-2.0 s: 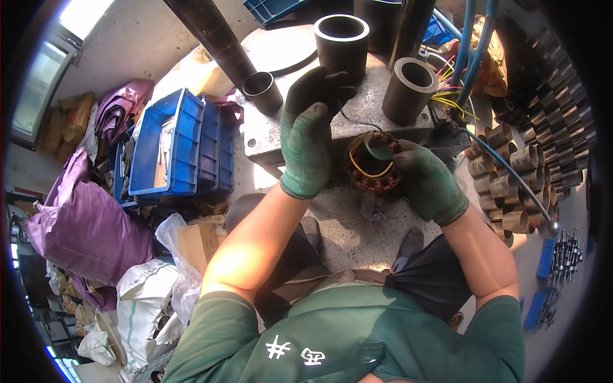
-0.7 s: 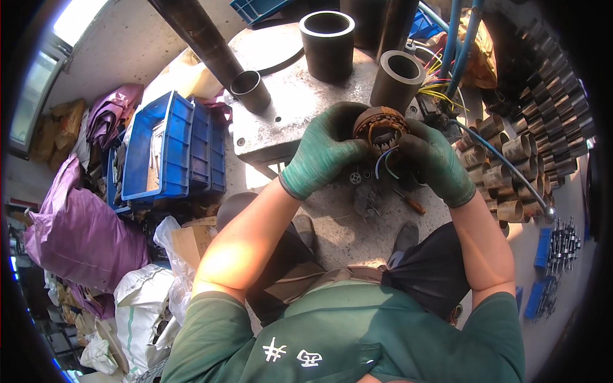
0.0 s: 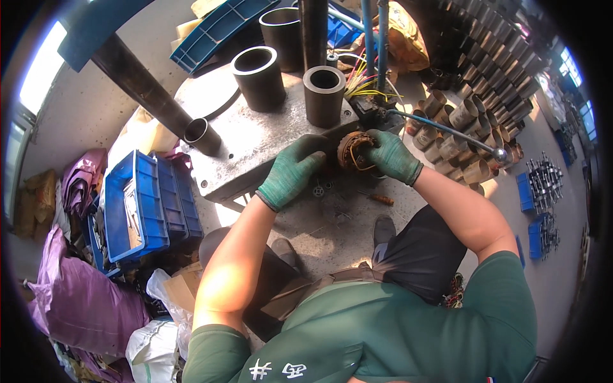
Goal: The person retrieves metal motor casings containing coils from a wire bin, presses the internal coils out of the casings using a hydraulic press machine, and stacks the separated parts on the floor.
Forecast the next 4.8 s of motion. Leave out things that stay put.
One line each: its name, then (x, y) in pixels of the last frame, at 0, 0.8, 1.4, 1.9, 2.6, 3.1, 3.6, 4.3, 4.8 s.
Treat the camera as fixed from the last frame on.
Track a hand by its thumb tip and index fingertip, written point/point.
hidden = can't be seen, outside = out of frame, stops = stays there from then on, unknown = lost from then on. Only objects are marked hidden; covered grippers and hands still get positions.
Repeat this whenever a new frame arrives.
copper stator coil with wires: (356, 151) (468, 287) (447, 332) (439, 327) hidden hidden hidden hidden hidden
left hand: (322, 159)/(326, 142) (314, 201)/(317, 189) (296, 209)/(297, 204) (293, 208)/(294, 203) (218, 229)/(205, 219) outside outside outside outside
right hand: (366, 151)/(362, 138) (469, 289)/(472, 288) (449, 332)/(446, 332) (440, 330)/(440, 331) (455, 167)/(448, 154) (313, 169)/(306, 171) (326, 173)/(322, 175) (342, 171)/(334, 171) (339, 184)/(324, 185)

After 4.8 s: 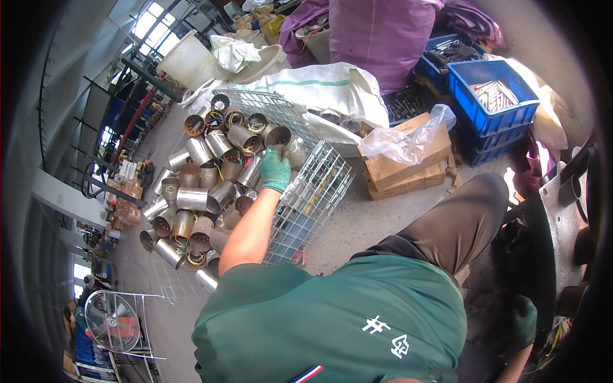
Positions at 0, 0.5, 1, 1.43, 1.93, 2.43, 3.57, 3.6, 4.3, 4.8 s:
silver motor casing: (278, 143) (503, 117) (550, 321) (538, 322) (543, 340) (540, 346) (547, 343) (548, 342) hidden hidden
left hand: (287, 153)/(284, 149) (488, 140)/(492, 131) (539, 319)/(546, 314) unknown
right hand: (515, 313)/(517, 299) (535, 304)/(547, 285) unknown

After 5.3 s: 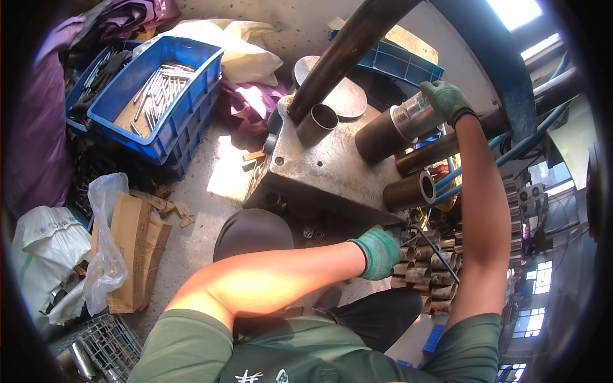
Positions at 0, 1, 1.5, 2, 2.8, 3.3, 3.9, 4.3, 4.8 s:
thick-walled steel pusher tube: (409, 191) (409, 191) (409, 191) (415, 188) (425, 181) (470, 90) (465, 85) (459, 98) (465, 111)
small thin-walled steel tube: (317, 124) (317, 124) (317, 124) (317, 124) (317, 124) (317, 124) (317, 124) (317, 124) (307, 114)
blue press lever with ball knob: (442, 259) (442, 259) (442, 259) (451, 269) (465, 237) (464, 239) (472, 240) (469, 256) (454, 266)
left hand: (387, 271)/(387, 259) (370, 276)/(372, 264) (372, 258)/(376, 245) (420, 197)/(416, 172) (412, 197)/(411, 148) (446, 86)/(438, 47) (449, 84)/(429, 49) (436, 95)/(419, 58) (318, 122)/(299, 106)
right hand: (426, 92)/(427, 91) (409, 81)/(407, 83) (453, 201)/(460, 186) (461, 290)/(462, 284) (499, 210)/(497, 209) (496, 209)/(495, 209) (494, 213)/(495, 209) (489, 240)/(488, 241) (455, 286)/(452, 281)

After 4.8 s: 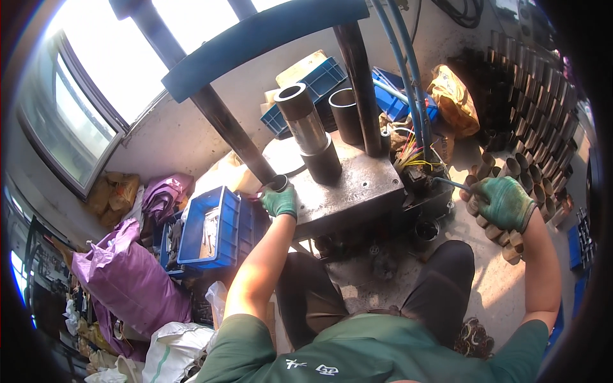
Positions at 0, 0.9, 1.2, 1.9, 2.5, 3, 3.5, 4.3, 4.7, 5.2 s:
small thin-walled steel tube: (278, 187) (276, 81) (280, 79) (280, 80) (281, 83) (284, 87) (288, 93) (292, 103) (295, 111) (299, 117)
blue press lever with ball knob: (462, 187) (461, 205) (463, 210) (462, 210) (463, 209) (464, 208) (464, 209) (465, 208) (461, 196) (448, 147)
left hand: (291, 183)/(276, 185) (284, 80)/(264, 74) (297, 87)/(276, 86) (296, 87)/(273, 87) (296, 87)/(274, 88) (299, 90)/(276, 92) (305, 96)/(283, 98) (309, 105)/(285, 105) (305, 108)/(281, 103) (310, 120)/(303, 115)
right hand: (481, 203)/(479, 199) (473, 248)/(475, 241) (473, 255)/(476, 253) (475, 251)/(481, 252) (475, 251)/(481, 251) (476, 249)/(482, 250) (476, 249)/(482, 249) (476, 248)/(482, 249) (480, 213)/(478, 205) (444, 78)/(449, 78)

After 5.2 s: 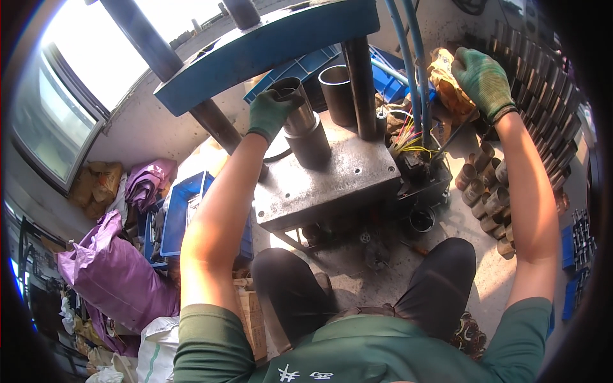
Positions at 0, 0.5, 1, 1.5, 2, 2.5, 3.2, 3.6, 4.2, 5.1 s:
silver motor casing: (294, 107) (294, 104) (264, 137) (265, 167) (253, 160) (352, 190) (346, 185) (350, 185) (360, 202) (371, 202)
small thin-walled steel tube: (287, 94) (291, 91) (283, 129) (277, 163) (275, 169) (273, 176) stops
blue press lever with ball knob: (453, 135) (452, 143) (471, 159) (478, 187) stops
left hand: (300, 97)/(293, 92) (302, 93)/(296, 83) (276, 133)/(263, 125) (291, 166)/(277, 162) (278, 163)/(267, 162) (322, 175)/(362, 180) (356, 199)/(315, 148) (363, 213)/(319, 149) (361, 209)/(344, 156) (361, 200)/(360, 178)
right hand: (456, 61)/(460, 61) (449, 62)/(462, 58) (499, 119)/(496, 105) (400, 208)/(388, 196) (373, 234)/(366, 190) (364, 217)/(373, 170) (369, 216)/(369, 180) (374, 212)/(372, 178) (385, 199)/(392, 154) (377, 225)/(385, 179)

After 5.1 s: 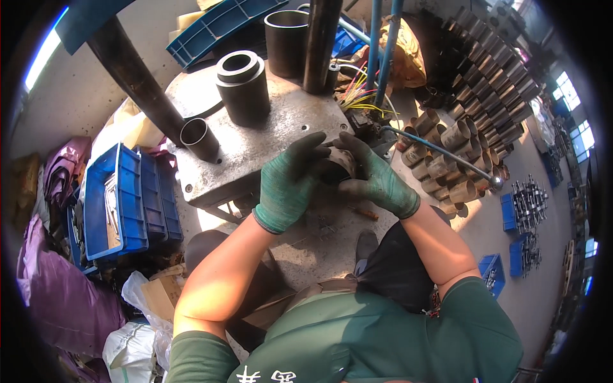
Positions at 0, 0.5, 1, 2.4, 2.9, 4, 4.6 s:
silver motor casing: (334, 165) (443, 186) (436, 266) (412, 170) (412, 154) hidden hidden
thick-walled steel pusher tube: (238, 67) (238, 67) (238, 67) (238, 67) (238, 67) (238, 67) (273, 78)
left hand: (320, 163)/(318, 136) (318, 177)/(323, 162) (304, 227)/(308, 216) (299, 230)/(299, 218) (300, 232)/(300, 219) (220, 115)/(218, 108) (224, 107)/(218, 102)
right hand: (339, 192)/(340, 137) (442, 187)/(445, 178) (450, 266)/(435, 267) (410, 176)/(407, 175) (420, 147)/(417, 148) (306, 130)/(295, 99) (266, 90)/(273, 58)

